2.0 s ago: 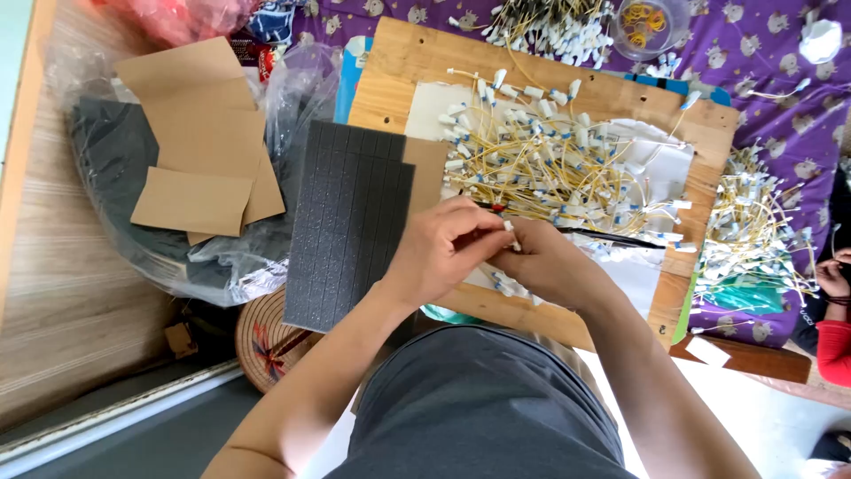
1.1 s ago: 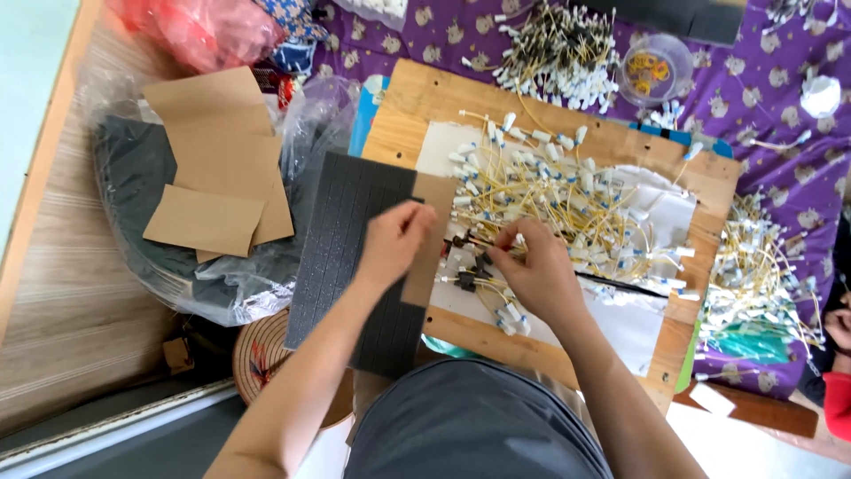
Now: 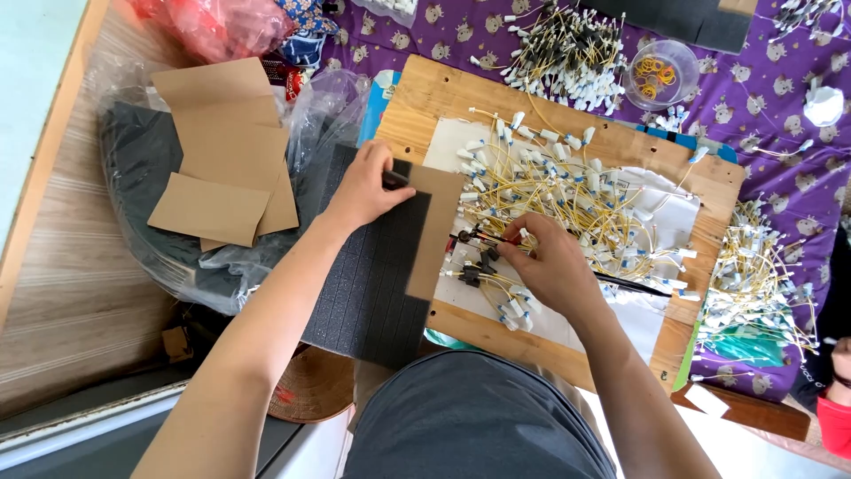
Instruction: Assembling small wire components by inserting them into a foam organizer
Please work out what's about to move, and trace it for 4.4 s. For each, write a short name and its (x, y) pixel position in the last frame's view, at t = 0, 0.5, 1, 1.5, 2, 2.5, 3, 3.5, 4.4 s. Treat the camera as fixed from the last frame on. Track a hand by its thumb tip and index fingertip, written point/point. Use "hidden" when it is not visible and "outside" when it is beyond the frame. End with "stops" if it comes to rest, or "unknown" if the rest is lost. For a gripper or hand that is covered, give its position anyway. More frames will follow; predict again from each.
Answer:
yellow wire with white connectors: (495, 238) (493, 238) (498, 239) (500, 242) (516, 246) (517, 247) (516, 253) (509, 260) hidden
small gray foam piece: (395, 178) (477, 255) (490, 248) (496, 248) (512, 230) (510, 245) (509, 249) (507, 252) hidden
left hand: (412, 190)/(383, 171) (471, 267)/(463, 241) (484, 255)/(481, 255) (497, 245)/(489, 268) (463, 213)/(507, 234) (511, 258)/(502, 236) (499, 271)/(501, 203) (506, 265)/(519, 239) (545, 330)/(536, 313)
right hand: (503, 249)/(505, 239) (502, 249)/(500, 238) (504, 249)/(502, 240) (511, 246)/(513, 243) (525, 251)/(531, 249) (525, 256)/(529, 253) (523, 262)/(522, 261) (509, 265)/(507, 265) (569, 247)/(529, 246)

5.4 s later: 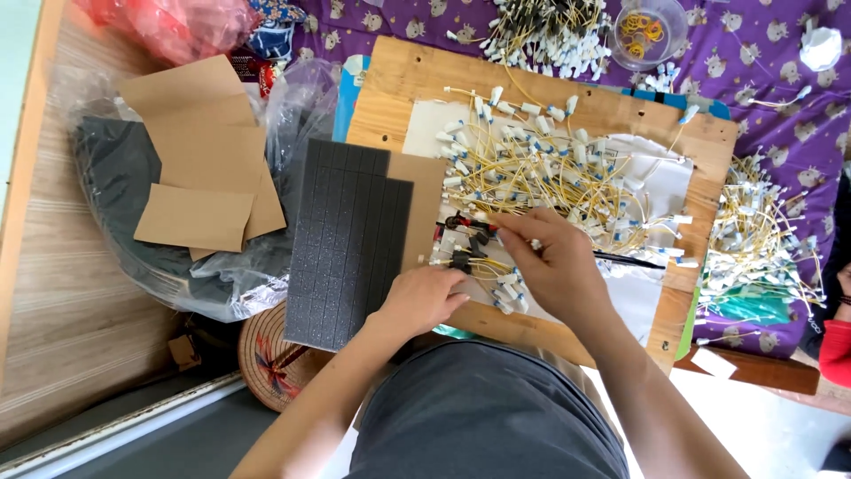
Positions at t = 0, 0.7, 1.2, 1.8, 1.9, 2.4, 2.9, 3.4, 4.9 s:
yellow wire with white connectors: (495, 224) (464, 221) (481, 220) (480, 216) (480, 215) (480, 218) (484, 223) (481, 221) (506, 251)
small gray foam piece: hidden hidden (398, 205) (468, 239) (475, 243) (488, 248) (473, 236) (476, 230) (492, 244)
left hand: (466, 296)/(464, 284) (384, 210)/(393, 176) (405, 210)/(391, 197) (453, 249)/(457, 239) (460, 251)/(464, 244) (481, 258)/(471, 251) (468, 240)/(459, 244) (474, 229)/(462, 240) (462, 223)/(486, 205)
right hand: (504, 230)/(493, 217) (471, 229)/(464, 224) (489, 229)/(484, 212) (488, 224)/(479, 207) (488, 222)/(481, 208) (484, 227)/(479, 207) (498, 235)/(484, 209) (498, 235)/(483, 213) (506, 254)/(507, 251)

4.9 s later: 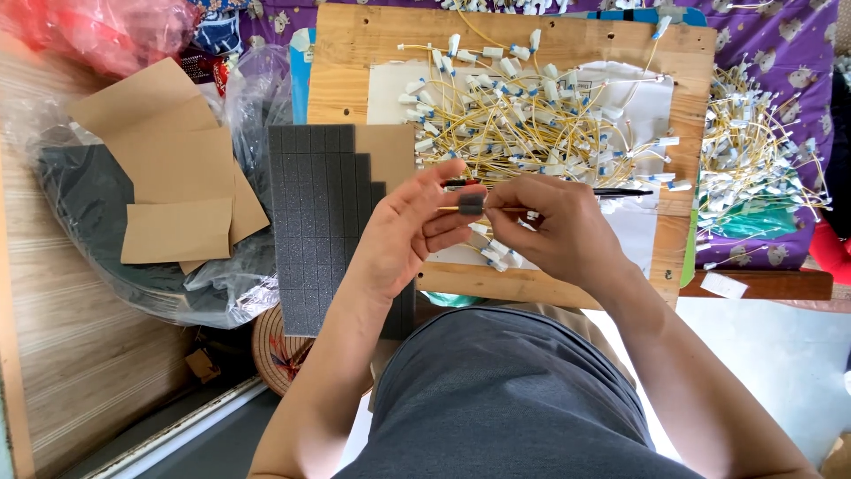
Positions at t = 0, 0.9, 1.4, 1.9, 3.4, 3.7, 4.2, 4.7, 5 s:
yellow wire with white connectors: hidden (493, 210) (433, 183) (457, 186) (462, 180) (466, 183) (476, 202) (469, 200) (480, 201)
small gray foam piece: hidden hidden (362, 170) (367, 170) (457, 193) (461, 189) (471, 216) (454, 194) (467, 204)
left hand: (435, 188)/(459, 165) (484, 229)/(479, 213) (433, 185)/(430, 196) (376, 217)/(382, 189) (451, 198)/(448, 203) (455, 191)/(460, 213) (465, 213)/(472, 193) (404, 171)/(440, 167) (473, 226)/(457, 162)
right hand: (487, 212)/(488, 209) (494, 218)/(476, 187) (450, 202)/(432, 175) (469, 196)/(472, 184) (475, 189)/(460, 180) (478, 186)/(472, 179) (483, 202)/(479, 200) (477, 200)/(472, 204) (485, 202)/(490, 213)

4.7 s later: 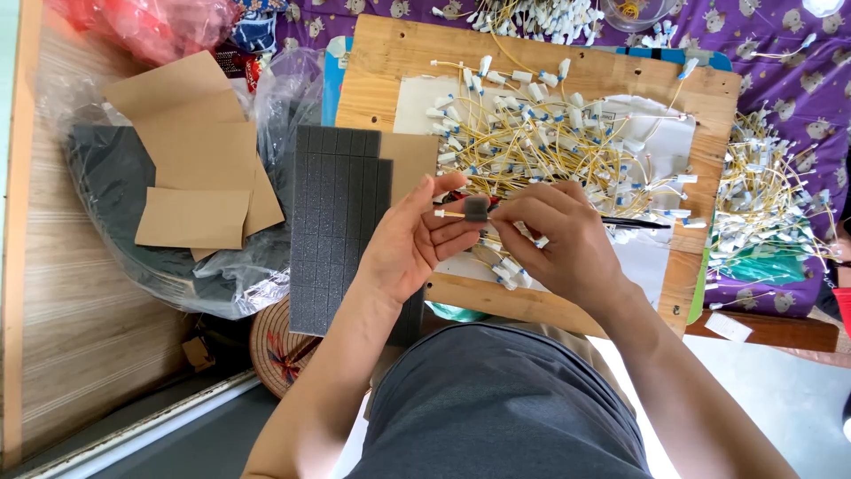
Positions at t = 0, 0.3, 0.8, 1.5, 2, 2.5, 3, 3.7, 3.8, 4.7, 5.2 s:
yellow wire with white connectors: hidden hidden hidden hidden hidden hidden hidden hidden hidden (485, 180) (458, 193)
left hand: (428, 183)/(461, 181) (489, 242)/(479, 179) (471, 233)/(477, 229) (423, 186)/(423, 181) (527, 173)/(529, 146) (500, 147)/(512, 143) (508, 168)/(520, 145) (553, 247)/(552, 237) (544, 243)/(544, 234) (474, 173)/(464, 153) (445, 177)/(441, 167)
right hand: (496, 217)/(491, 221) (502, 219)/(506, 231) (612, 153)/(598, 155) (588, 157)/(573, 154) (567, 158)/(543, 156) (545, 168)/(541, 189) (577, 140)/(543, 139) (486, 140)/(520, 131) (475, 159)/(509, 146) (493, 188)/(484, 181) (465, 201)/(466, 194)

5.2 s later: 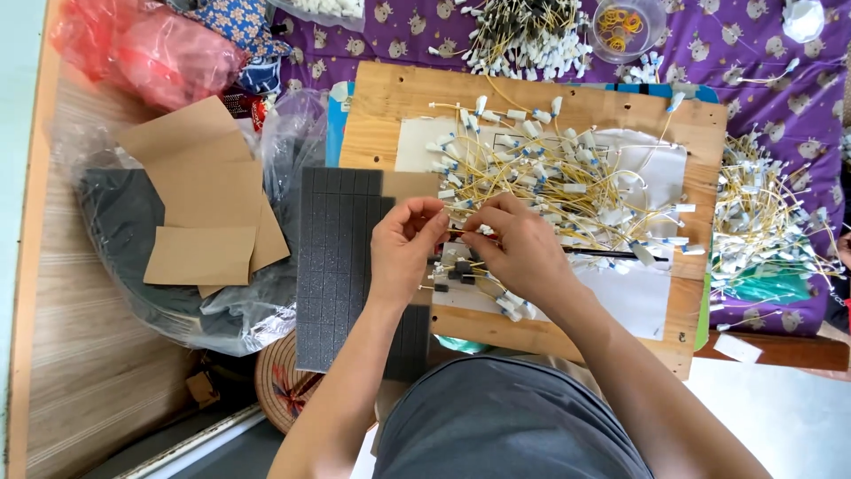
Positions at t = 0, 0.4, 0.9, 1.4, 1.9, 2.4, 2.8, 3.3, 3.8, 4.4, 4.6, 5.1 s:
yellow wire with white connectors: (460, 232) (474, 235) (475, 236) (476, 234) (476, 236) (481, 235) (480, 236) (480, 237) (481, 236) (494, 252) (493, 255) (497, 258)
small gray foam piece: (374, 182) (374, 182) (374, 186) (373, 186) (371, 193) (400, 218) (477, 249) (476, 245) (479, 245) (485, 270) (480, 258) (485, 255)
left hand: (447, 216)/(442, 206) (375, 189)/(377, 161) (377, 196)/(372, 188) (375, 196)/(377, 176) (378, 199)/(369, 186) (395, 232)/(391, 226) (473, 264)/(466, 264) (473, 253)/(467, 260) (481, 239)/(473, 252) (468, 253)/(489, 248) (488, 271)/(480, 233) (475, 270)/(467, 208)
right hand: (467, 239)/(467, 232) (489, 242)/(488, 235) (489, 243)/(488, 235) (490, 240)/(487, 234) (488, 242)/(487, 236) (494, 242)/(490, 234) (494, 241)/(488, 233) (493, 242)/(485, 235) (493, 241)/(493, 236) (501, 253)/(505, 256) (497, 255)/(503, 256) (506, 261)/(507, 263)

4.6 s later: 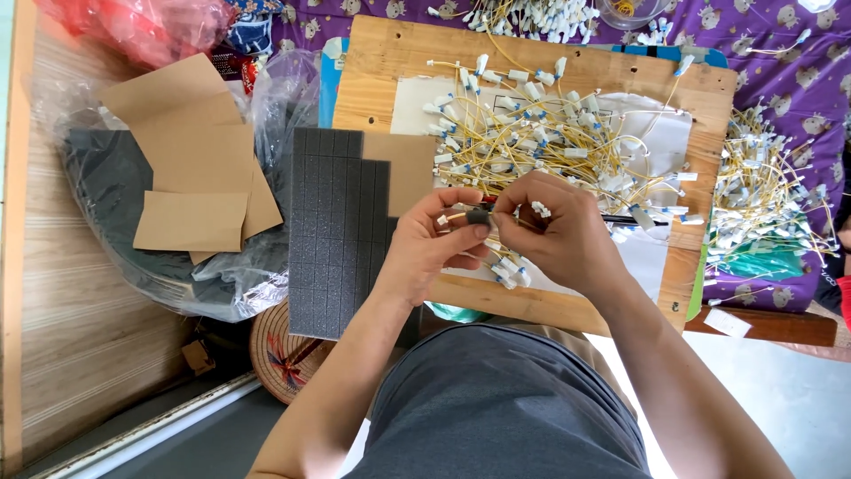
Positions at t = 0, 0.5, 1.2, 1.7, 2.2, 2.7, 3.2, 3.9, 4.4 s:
yellow wire with white connectors: (491, 217) (495, 219) (490, 235) (489, 234) hidden hidden hidden hidden hidden
small gray foam piece: (477, 217) (482, 212) (483, 235) (460, 230) hidden hidden hidden hidden hidden
yellow wire with white connectors: hidden hidden hidden hidden (498, 209) (503, 216) (470, 201) (462, 194) (474, 201)
left hand: (485, 234)/(478, 195) (472, 229)/(465, 166) (491, 241)/(500, 200) (475, 237)/(470, 219) (492, 207)/(490, 192) (529, 220)/(513, 203) (459, 187)/(455, 188) (443, 187)/(438, 193) (393, 188)/(395, 156)
right hand: (495, 215)/(502, 217) (504, 222)/(505, 224) (497, 241)/(500, 244) (544, 189)/(533, 179) (489, 218)/(474, 203) (514, 157)/(472, 161) (516, 158)/(491, 161) (470, 196)/(471, 187) (485, 207)/(487, 198)

